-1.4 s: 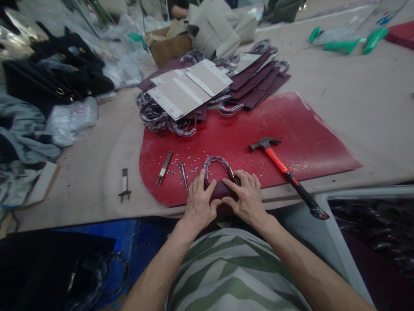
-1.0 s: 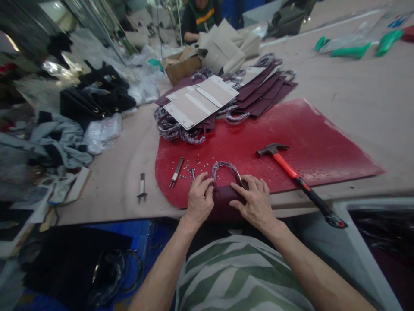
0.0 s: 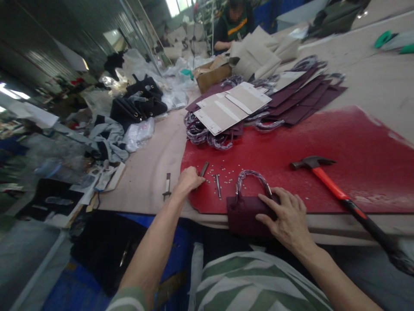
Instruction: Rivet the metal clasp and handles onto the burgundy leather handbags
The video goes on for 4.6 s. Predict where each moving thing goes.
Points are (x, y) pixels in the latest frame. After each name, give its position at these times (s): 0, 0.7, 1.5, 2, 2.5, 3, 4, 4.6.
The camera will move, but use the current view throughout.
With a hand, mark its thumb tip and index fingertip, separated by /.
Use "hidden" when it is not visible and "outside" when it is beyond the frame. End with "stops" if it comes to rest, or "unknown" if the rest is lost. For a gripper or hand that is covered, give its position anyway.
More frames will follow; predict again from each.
burgundy handbag panel with handles: (249, 214) (250, 212) (254, 213) (255, 213) (258, 211) (265, 219) stops
claw hammer with red and black handle: (343, 199) (343, 199) (343, 199) (343, 199) (343, 199) (343, 204) (397, 263) (338, 207)
narrow two-prong metal punch: (201, 175) (228, 196) (237, 208) (238, 212) (246, 205) (248, 206) (254, 203) (246, 205)
left hand: (201, 181)/(199, 180) (239, 201)/(236, 196) (246, 210)/(246, 206) (248, 212)/(250, 209) (253, 209)/(257, 206) stops
right hand: (259, 210)/(259, 196) (257, 214)/(259, 197) (258, 214)/(259, 196) (259, 213)/(259, 197) (258, 213)/(258, 196) (325, 196)/(332, 188) (343, 240)/(342, 246) (312, 193)/(313, 183)

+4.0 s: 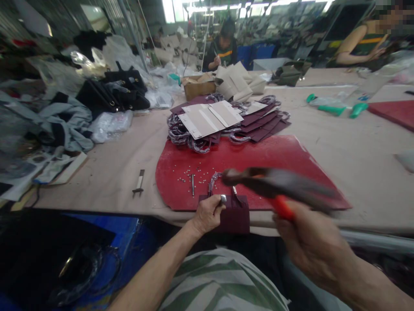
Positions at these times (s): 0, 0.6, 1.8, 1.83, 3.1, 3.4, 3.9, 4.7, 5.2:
burgundy handbag panel with handles: (230, 216) (230, 216) (226, 214) (226, 214) (233, 217) (233, 217) (233, 217) (227, 215) (218, 212)
claw hammer with red and black handle: (301, 229) (280, 205) (277, 206) (277, 206) (280, 209) (291, 220) (329, 226) (265, 194) (265, 194)
narrow two-prong metal punch: (223, 200) (215, 202) (212, 205) (212, 205) (224, 202) (227, 200) (228, 199) (227, 201) (176, 167)
left hand: (221, 206)/(225, 205) (220, 206)/(224, 202) (222, 206)/(225, 202) (222, 206)/(225, 202) (226, 206)/(229, 204) (226, 205)/(229, 204) (226, 206)/(229, 205) (226, 205)/(230, 204) (183, 176)/(181, 178)
right hand: (275, 214)/(275, 221) (265, 193)/(265, 187) (228, 212)/(227, 197) (228, 212)/(227, 197) (275, 203)/(276, 203) (276, 200)/(280, 209) (296, 214)/(296, 221) (231, 208)/(227, 193) (228, 208)/(224, 194)

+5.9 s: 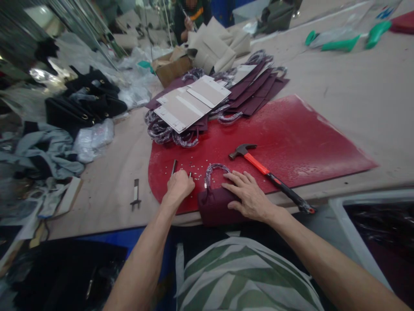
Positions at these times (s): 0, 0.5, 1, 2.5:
burgundy handbag panel with handles: (220, 206) (224, 207) (226, 206) (233, 210)
claw hammer with red and black handle: (269, 174) (269, 174) (269, 174) (312, 206)
slim round metal punch: (190, 178) (211, 192) (213, 191) (223, 194)
left hand: (190, 179)/(189, 182) (215, 190)/(211, 189) (216, 193)/(215, 190) (223, 197)/(226, 197)
right hand: (231, 204)/(222, 185) (229, 204)/(222, 186) (229, 204)/(223, 186) (288, 208)/(297, 213)

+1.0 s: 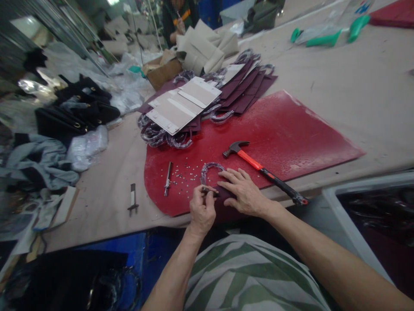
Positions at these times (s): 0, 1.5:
claw hammer with red and black handle: (262, 169) (297, 195)
slim round metal punch: (208, 190) (218, 192)
left hand: (211, 191)/(210, 188) (218, 195)/(222, 195)
right hand: (225, 202)/(218, 184) (275, 199)/(285, 204)

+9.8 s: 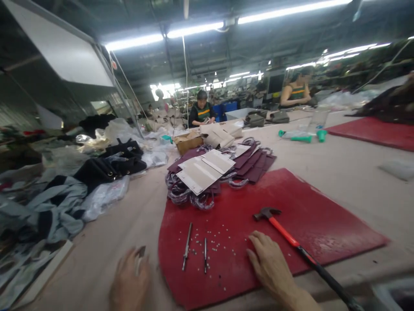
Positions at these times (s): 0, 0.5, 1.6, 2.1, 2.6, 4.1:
burgundy handbag panel with clasp and beige backing: (205, 170) (209, 170) (216, 228) outside outside (240, 294)
left hand: (143, 254)/(144, 245) (180, 198)/(183, 197) (122, 235)/(120, 239) unknown
right hand: (254, 248)/(250, 239) (255, 244)/(254, 236) (237, 227)/(229, 240) (249, 263)/(241, 260) (248, 309)/outside (240, 295)/(240, 260)

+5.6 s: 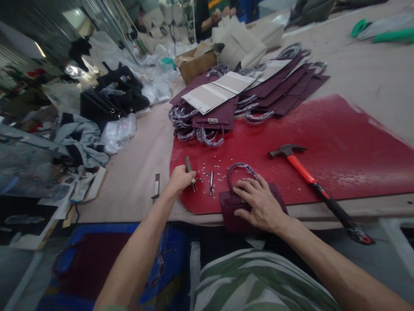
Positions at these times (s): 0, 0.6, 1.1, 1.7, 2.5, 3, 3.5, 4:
narrow two-prong metal punch: (191, 174) (186, 190) (210, 203) (197, 198) (191, 174) stops
wide two-prong metal punch: (157, 187) (157, 187) (157, 187) (157, 187) (159, 187) (187, 193) (210, 202) (213, 202)
left hand: (194, 173)/(193, 175) (194, 192)/(191, 185) (220, 204)/(219, 200) (206, 195)/(204, 193) (163, 191)/(158, 192) (198, 194)/(195, 191) (219, 202)/(218, 200) (222, 203)/(222, 201)

